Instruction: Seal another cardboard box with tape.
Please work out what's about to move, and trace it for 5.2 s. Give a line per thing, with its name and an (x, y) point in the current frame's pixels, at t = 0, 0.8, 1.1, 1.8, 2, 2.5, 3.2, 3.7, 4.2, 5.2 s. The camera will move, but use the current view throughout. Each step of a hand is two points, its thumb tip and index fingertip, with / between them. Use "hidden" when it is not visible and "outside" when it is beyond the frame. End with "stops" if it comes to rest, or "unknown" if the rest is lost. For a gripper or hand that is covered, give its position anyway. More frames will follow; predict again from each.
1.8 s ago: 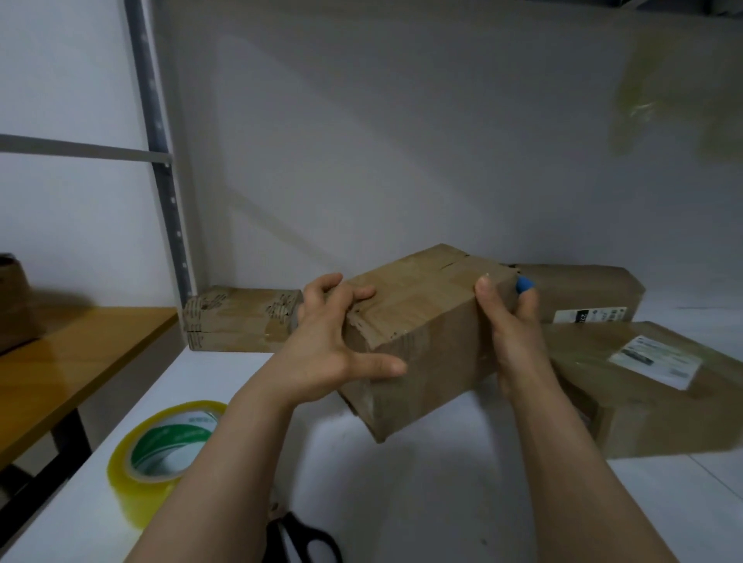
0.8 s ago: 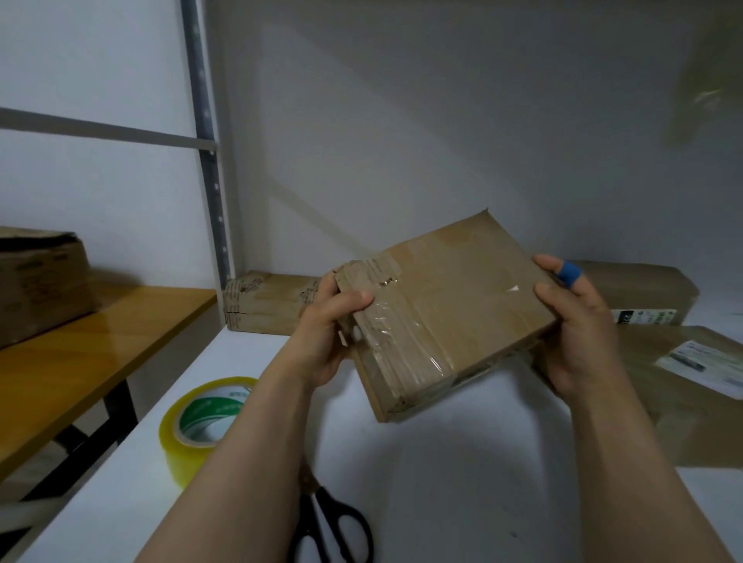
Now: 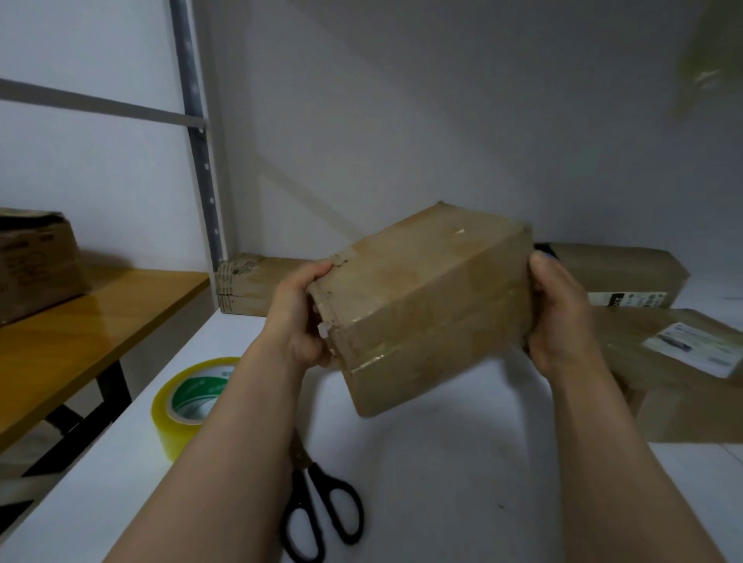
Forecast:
brown cardboard box with white shipping label: (424, 304) (428, 281) (422, 289) (414, 285) (411, 283) (405, 278) (434, 256) (429, 259) (429, 261) (421, 288)
left hand: (342, 261)/(352, 274) (329, 251)/(377, 294) (332, 253)/(356, 291) (347, 297)/(358, 315) (348, 299)/(357, 315) (342, 295)/(360, 317) (368, 254)/(376, 276) (382, 298)/(371, 255) (385, 277)/(330, 227) (341, 240)/(355, 249)
right hand: (525, 254)/(501, 257) (529, 251)/(499, 262) (522, 255)/(487, 264) (526, 259)/(466, 265) (511, 264)/(463, 267) (481, 270)/(463, 267) (514, 284)/(477, 283) (508, 286)/(476, 287) (508, 283)/(478, 288) (493, 262)/(481, 270)

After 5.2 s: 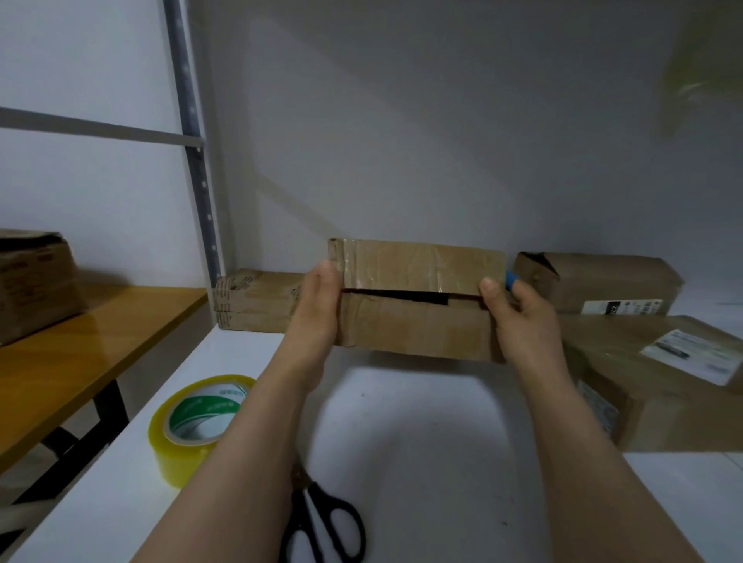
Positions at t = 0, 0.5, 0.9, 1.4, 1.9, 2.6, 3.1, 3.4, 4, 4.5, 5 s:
brown cardboard box with white shipping label: (418, 302) (406, 290) (410, 297) (415, 302) (413, 309) (424, 308) (423, 309) (423, 309) (422, 310) (408, 315) (404, 319)
left hand: (337, 256)/(352, 264) (346, 284)/(338, 263) (369, 278)/(337, 259) (327, 254)/(365, 278) (344, 264)/(354, 273) (345, 313)/(349, 255) (353, 323)/(354, 248) (355, 319)/(353, 249) (351, 318)/(348, 250) (363, 255)/(315, 222) (357, 260)/(349, 240)
right hand: (488, 274)/(477, 282) (483, 287)/(486, 283) (490, 286)/(497, 277) (495, 281)/(500, 274) (494, 267)/(485, 270) (507, 267)/(501, 265) (503, 268)/(499, 259) (505, 268)/(501, 259) (510, 262)/(496, 261) (509, 267)/(473, 277) (492, 282)/(479, 271)

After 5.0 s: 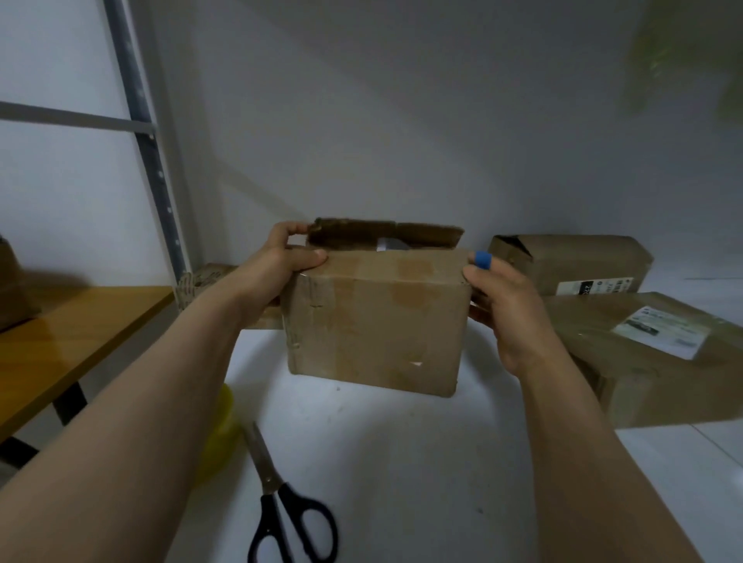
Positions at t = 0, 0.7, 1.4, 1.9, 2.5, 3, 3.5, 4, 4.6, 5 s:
brown cardboard box with white shipping label: (376, 309) (378, 320) (386, 329) (400, 333) (394, 346) (384, 354) (383, 352) (371, 362) (355, 372) (356, 371)
left hand: (325, 250)/(316, 229) (329, 257)/(329, 252) (340, 256)/(336, 260) (447, 338)/(434, 261) (414, 335)/(429, 296) (396, 334)/(413, 298) (386, 310)/(404, 295) (385, 341)/(350, 262) (375, 328)/(352, 263) (378, 311)/(377, 304)
right hand: (464, 267)/(450, 256) (462, 252)/(461, 232) (462, 262)/(453, 249) (460, 253)/(459, 272) (454, 250)/(453, 275) (449, 252)/(449, 277) (437, 257)/(450, 285) (384, 279)/(405, 282) (370, 306)/(381, 284) (378, 295)/(383, 289)

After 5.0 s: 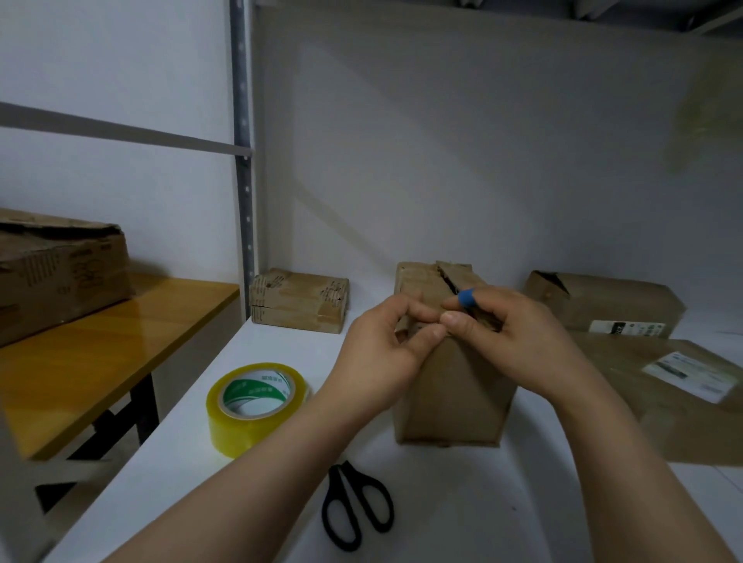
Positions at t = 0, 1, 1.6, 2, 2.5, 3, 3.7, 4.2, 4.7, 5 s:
yellowish roll of clear packing tape: (255, 406) (255, 406) (255, 417) (278, 341) (333, 284) (394, 321) (549, 219) (567, 266) (565, 274) (558, 289)
left hand: (446, 325)/(444, 318) (426, 338)/(421, 295) (292, 391)/(292, 350) (290, 365)/(278, 352) (260, 174)/(279, 214) (367, 240)/(366, 239) (405, 174)/(410, 179) (380, 266)/(388, 266) (365, 265)/(376, 267) (362, 300)/(373, 301)
right hand: (451, 311)/(446, 307) (440, 326)/(442, 303) (391, 300)/(423, 353) (327, 357)/(334, 369) (372, 327)/(347, 273) (449, 349)/(403, 301) (557, 207)/(585, 145) unknown

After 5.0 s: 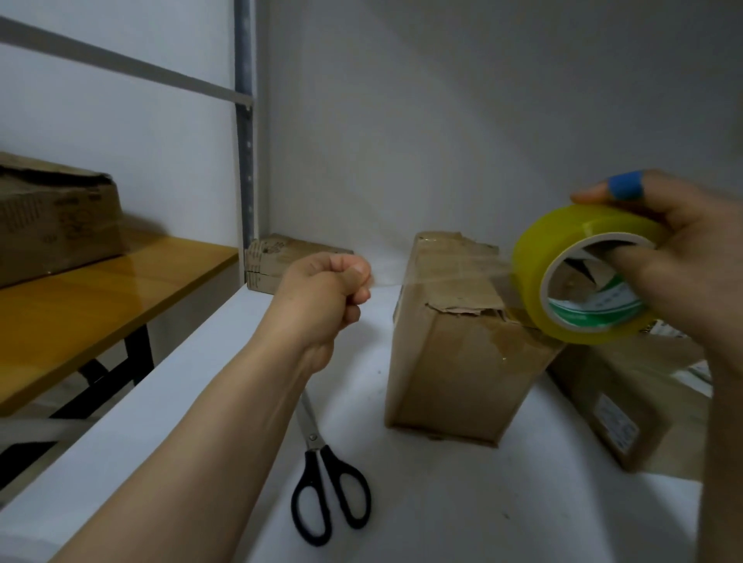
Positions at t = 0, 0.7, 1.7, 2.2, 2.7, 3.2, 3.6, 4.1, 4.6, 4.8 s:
brown cardboard box with white shipping label: (462, 342) (462, 342) (462, 342) (479, 348) (474, 350) (424, 338) (436, 335) (441, 336) (482, 347) (478, 348)
yellowish roll of clear packing tape: (592, 275) (592, 275) (593, 275) (595, 276) (593, 277) (509, 255) (435, 239) (420, 257) (361, 235) (355, 240)
left hand: (357, 272)/(368, 275) (381, 314)/(391, 315) (413, 302)/(399, 265) (447, 331)/(447, 272) (447, 331)/(441, 275) (380, 316)/(398, 248) (466, 338)/(373, 236) (469, 333)/(402, 272) (396, 336)/(427, 285) (399, 329)/(414, 279)
right hand: (584, 241)/(581, 189) (593, 245)/(599, 186) (589, 247)/(600, 190) (587, 249)/(599, 191) (586, 249)/(597, 191) (536, 260)/(519, 237) (518, 239)/(466, 257) (496, 248)/(452, 264) (465, 264)/(466, 286) (454, 268)/(490, 305)

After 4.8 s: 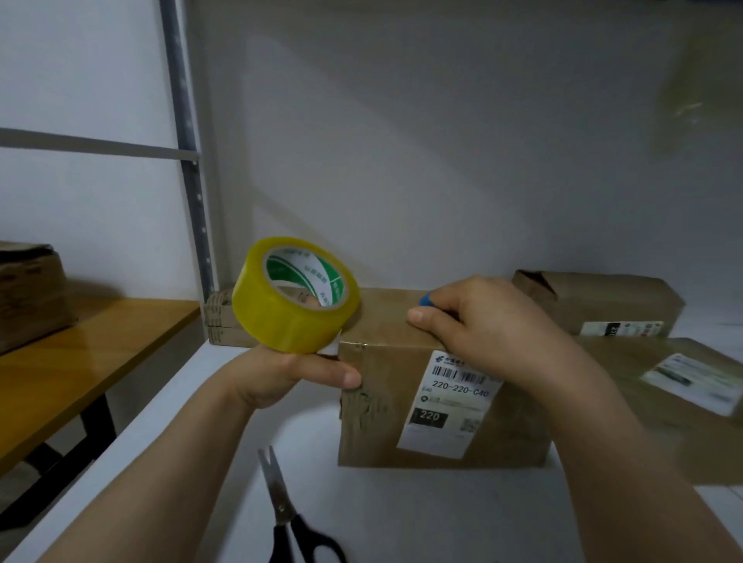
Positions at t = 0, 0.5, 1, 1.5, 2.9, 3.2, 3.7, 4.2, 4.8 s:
brown cardboard box with white shipping label: (443, 383) (444, 386) (441, 385) (431, 385) (427, 385) (427, 388) (426, 391) (445, 382) (453, 379)
yellowish roll of clear packing tape: (296, 294) (302, 289) (302, 287) (366, 273) (403, 260) (405, 258) (399, 291) (400, 374) (386, 430)
left hand: (359, 376)/(372, 318) (361, 377)/(379, 320) (361, 383)/(381, 330) (362, 357)/(340, 262) (373, 337)/(363, 262) (370, 335)/(369, 282) (376, 332)/(364, 277) (363, 324)/(362, 313) (369, 288)/(374, 304)
right hand: (408, 304)/(449, 337) (383, 312)/(380, 297) (301, 341)/(328, 315) (406, 260)/(370, 280) (461, 226)/(396, 235) (459, 226)/(401, 232) (461, 251)/(399, 253) (446, 337)/(393, 322) (376, 399)/(366, 396)

